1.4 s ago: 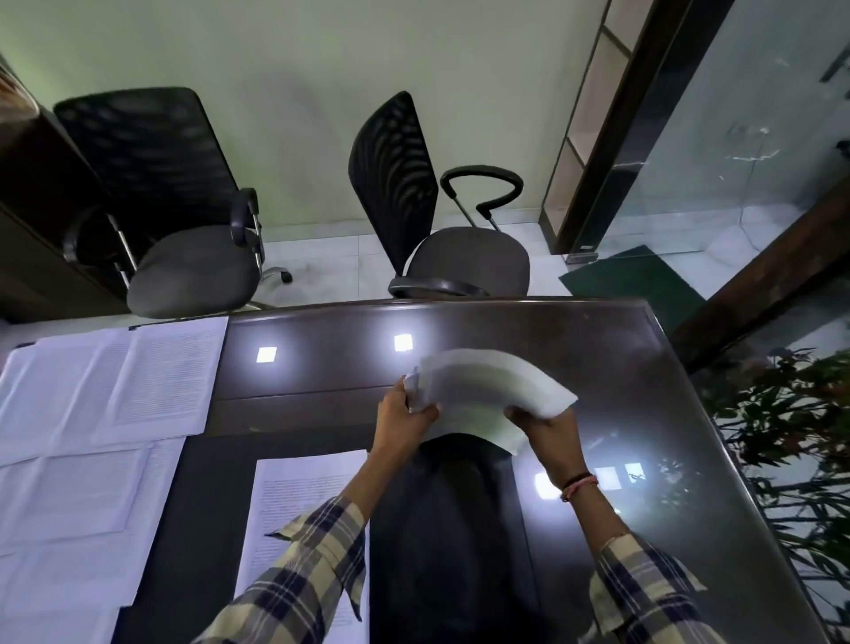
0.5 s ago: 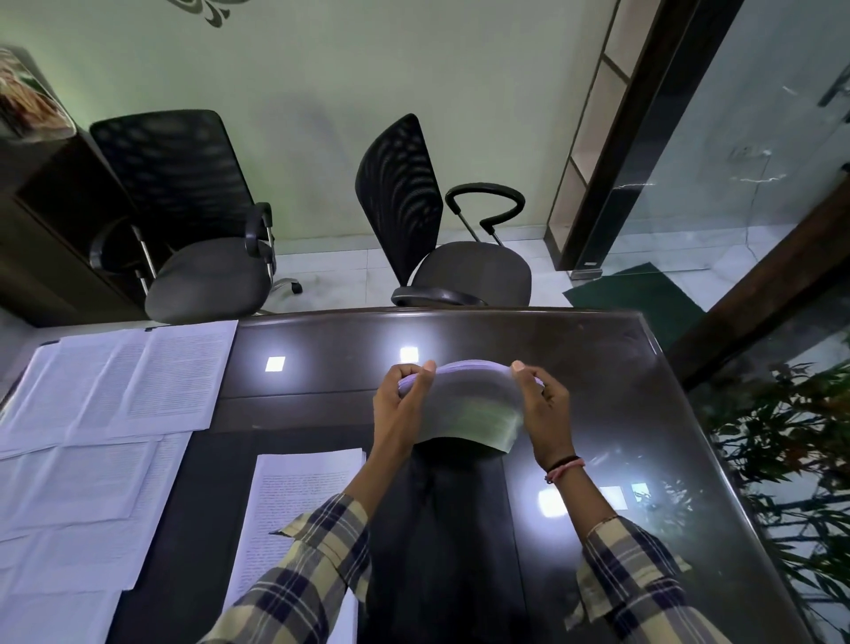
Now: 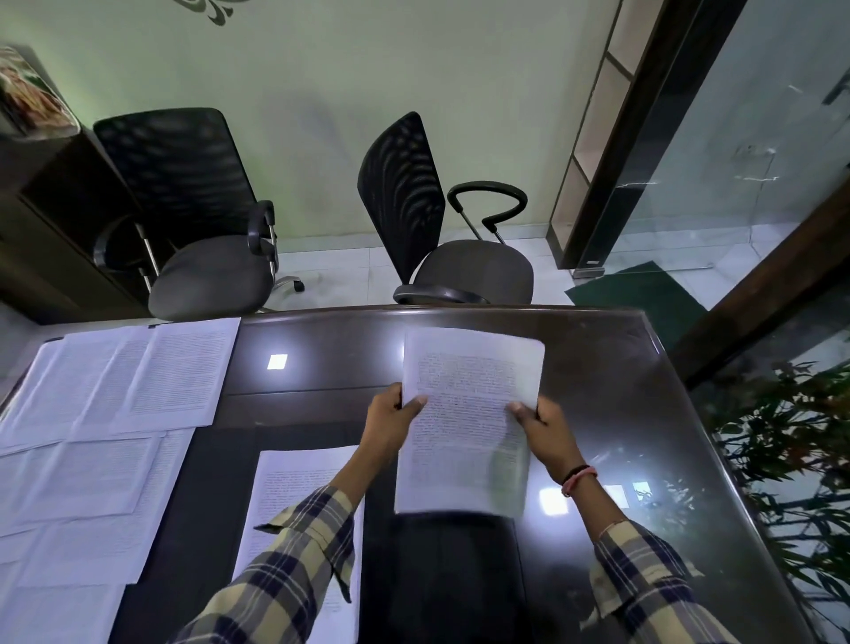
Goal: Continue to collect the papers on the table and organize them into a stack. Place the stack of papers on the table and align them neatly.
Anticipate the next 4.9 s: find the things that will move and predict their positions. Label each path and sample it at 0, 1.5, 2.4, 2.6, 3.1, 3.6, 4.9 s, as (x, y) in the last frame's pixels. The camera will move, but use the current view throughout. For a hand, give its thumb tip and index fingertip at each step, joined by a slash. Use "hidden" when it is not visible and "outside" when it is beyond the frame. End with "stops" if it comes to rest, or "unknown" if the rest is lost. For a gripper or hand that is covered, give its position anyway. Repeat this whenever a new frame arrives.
first bundle of printed white sheets: (469, 421) (365, 490) (307, 542) (308, 541) (302, 540) (305, 539) (317, 537)
left hand: (425, 399)/(425, 404) (309, 485)/(311, 499) (251, 536)/(243, 543) (249, 532)/(242, 531) (237, 538)/(239, 545) (260, 546)/(243, 521) outside/(290, 566)
right hand: (511, 404)/(505, 400) (414, 484)/(405, 476) (349, 532)/(354, 536) (354, 530)/(360, 535) (353, 537)/(348, 546) (343, 546)/(344, 555) (313, 467)/(323, 444)

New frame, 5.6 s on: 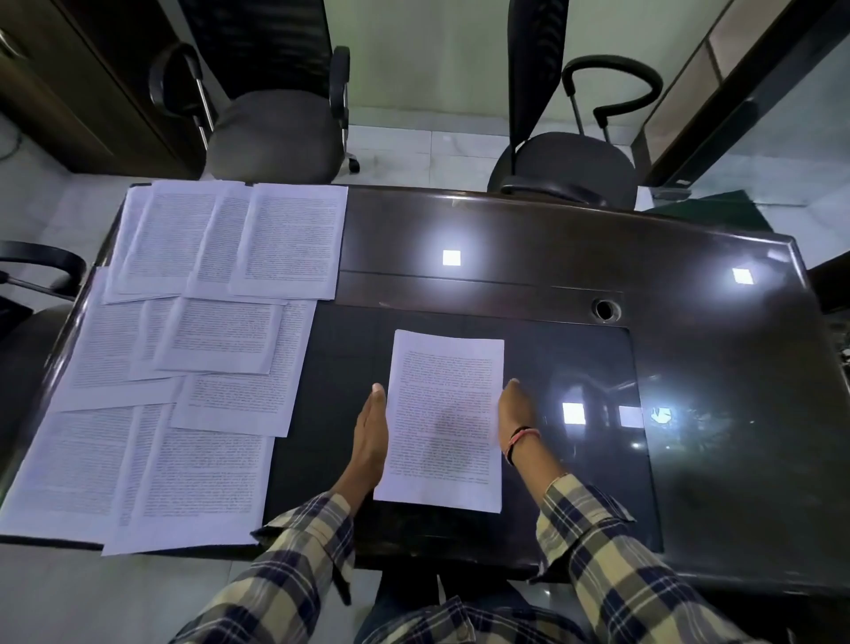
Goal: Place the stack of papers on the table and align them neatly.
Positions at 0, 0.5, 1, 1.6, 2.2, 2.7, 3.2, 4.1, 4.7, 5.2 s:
second bundle of printed white sheets: (190, 351) (190, 351) (190, 351) (190, 351) (184, 352) (189, 351) (206, 360) (208, 399) (204, 407) (216, 417)
left hand: (384, 385)/(406, 414) (385, 384)/(405, 428) (320, 358)/(336, 365) (149, 347)/(149, 364) (114, 355)/(96, 350) (123, 322)/(120, 328) (140, 353)/(148, 347) (162, 395)/(174, 389) (142, 367)/(156, 382) (165, 417)/(172, 421)
right hand: (512, 381)/(488, 396) (524, 383)/(511, 403) (451, 352)/(437, 377) (291, 366)/(292, 375) (271, 344)/(267, 352) (267, 332)/(261, 337) (272, 356)/(268, 350) (251, 416)/(252, 400) (233, 420)/(237, 410) (244, 415)/(239, 410)

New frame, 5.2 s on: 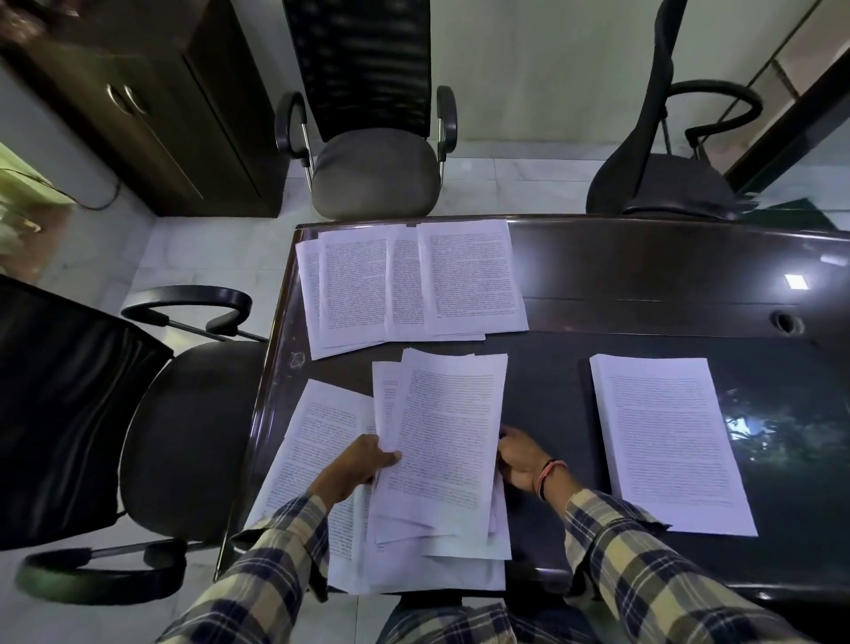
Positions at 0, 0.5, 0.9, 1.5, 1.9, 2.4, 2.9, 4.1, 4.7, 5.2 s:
second bundle of printed white sheets: (441, 449) (453, 425) (470, 346) (479, 314) (476, 322) (468, 339) (469, 331) (632, 405) (658, 439) (662, 439)
left hand: (402, 452)/(399, 455) (420, 437)/(416, 414) (434, 374)/(427, 356) (439, 332)/(428, 312) (439, 332)/(424, 310) (418, 296)/(423, 321) (443, 326)/(428, 312) (594, 403)/(592, 397) (616, 434)/(613, 437) (628, 436)/(615, 429)
right hand: (477, 446)/(466, 441) (489, 413)/(483, 407) (512, 354)/(513, 340) (518, 335)/(524, 320) (509, 340)/(515, 332) (526, 303)/(511, 308) (503, 314)/(506, 303) (685, 382)/(677, 390) (711, 429)/(705, 422) (713, 432)/(725, 428)

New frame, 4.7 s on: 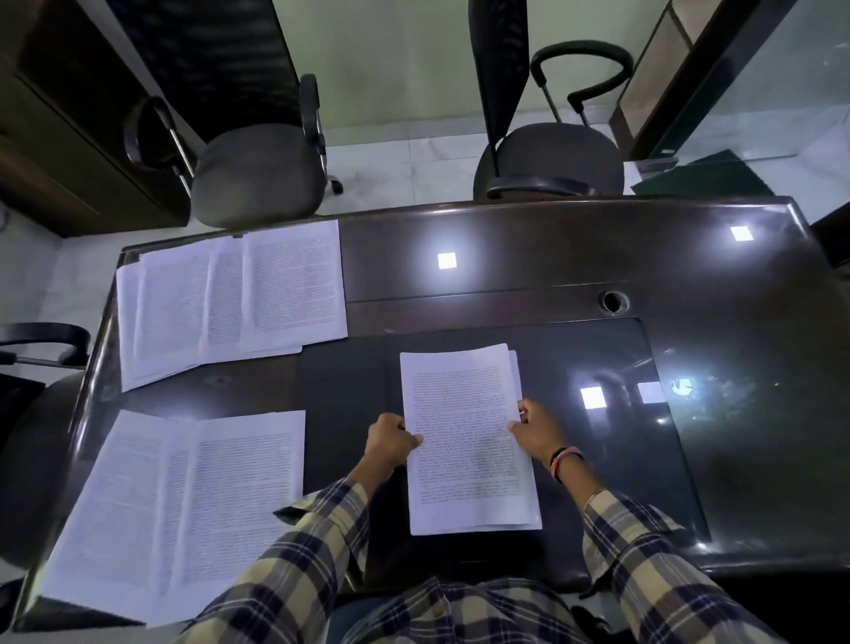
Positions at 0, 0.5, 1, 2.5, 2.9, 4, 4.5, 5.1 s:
third bundle of printed white sheets: (183, 507) (183, 507) (183, 507) (180, 513) (181, 514) (233, 385) (260, 383) (257, 394)
left hand: (416, 439)/(410, 443) (424, 441)/(410, 436) (425, 431)/(395, 408) (140, 497)/(113, 494) (155, 499)/(144, 486) (185, 388)/(177, 374) (207, 392)/(200, 388) (216, 380)/(215, 369)
right hand: (511, 424)/(509, 417) (515, 426)/(526, 421) (527, 405)/(528, 412) (250, 490)/(245, 502) (233, 495)/(231, 507) (286, 390)/(294, 375) (317, 391)/(322, 385) (301, 385)/(309, 369)

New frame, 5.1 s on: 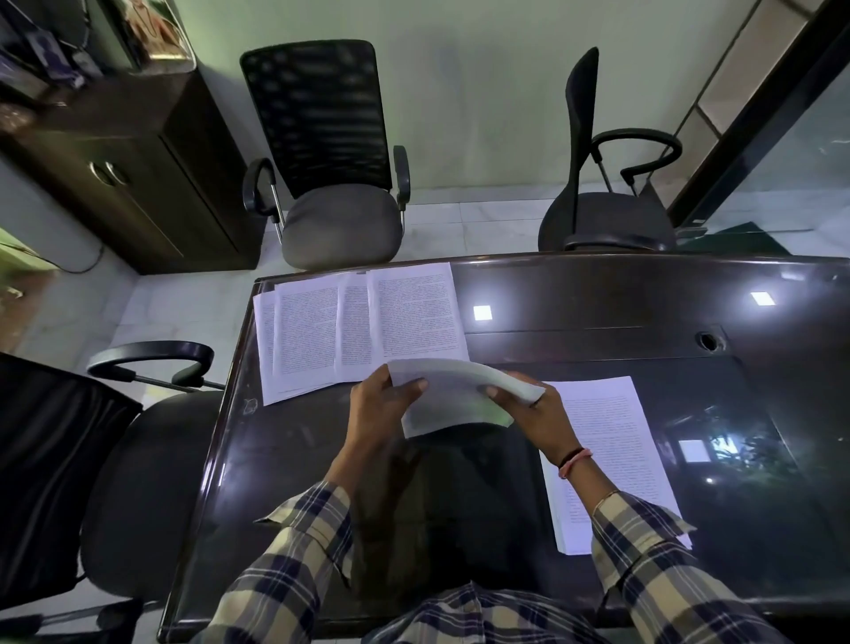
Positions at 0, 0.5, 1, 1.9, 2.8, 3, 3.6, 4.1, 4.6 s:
third bundle of printed white sheets: (458, 394) (460, 386) (468, 416) (467, 440) (599, 460) stops
left hand: (421, 381)/(417, 372) (424, 371)/(423, 375) (413, 381)/(412, 384) (416, 393)/(413, 397) (541, 435)/(538, 440) (554, 441)/(552, 447) (551, 447)/(546, 449) (549, 445)/(550, 446) (544, 438)/(543, 426)
right hand: (493, 389)/(492, 377) (494, 378)/(493, 368) (515, 401)/(511, 392) (512, 420)/(507, 410) (638, 447)/(635, 443) (646, 446)/(644, 444) (641, 448)/(656, 444) (638, 451)/(644, 453) (643, 426)/(640, 438)

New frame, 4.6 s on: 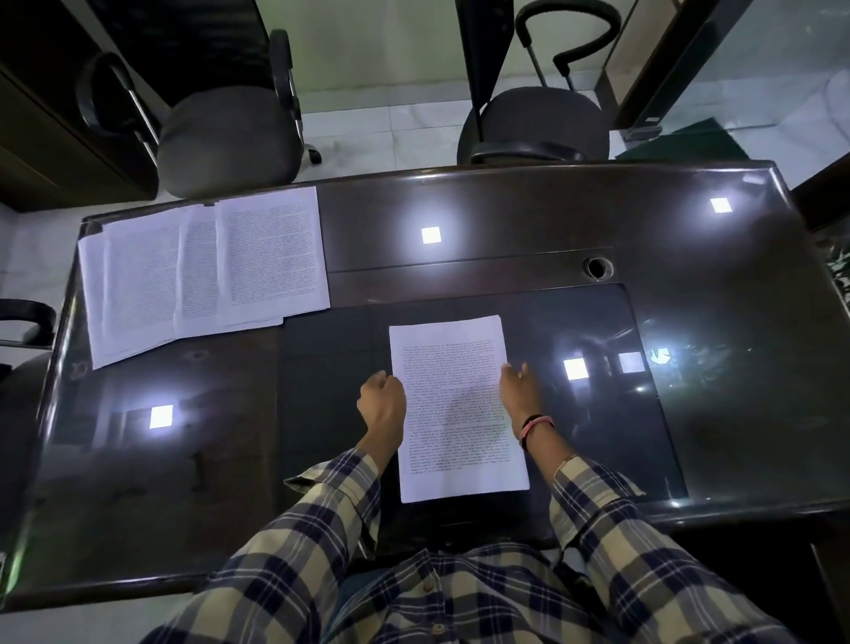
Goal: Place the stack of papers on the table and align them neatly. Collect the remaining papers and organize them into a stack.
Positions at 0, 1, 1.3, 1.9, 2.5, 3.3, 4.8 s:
third bundle of printed white sheets: (456, 406) (460, 405) (456, 406) (455, 407) (456, 408) (456, 405) (429, 349)
left hand: (392, 388)/(397, 374) (425, 309)/(414, 305) (446, 328)/(453, 311) (454, 326)/(453, 317) (458, 331)/(453, 318) (388, 375)/(410, 400) (187, 302)/(180, 298)
right hand: (501, 368)/(501, 379) (488, 330)/(507, 321) (463, 446)/(451, 401) (467, 488)/(422, 428) (464, 492)/(426, 427) (509, 381)/(496, 398) (289, 292)/(330, 285)

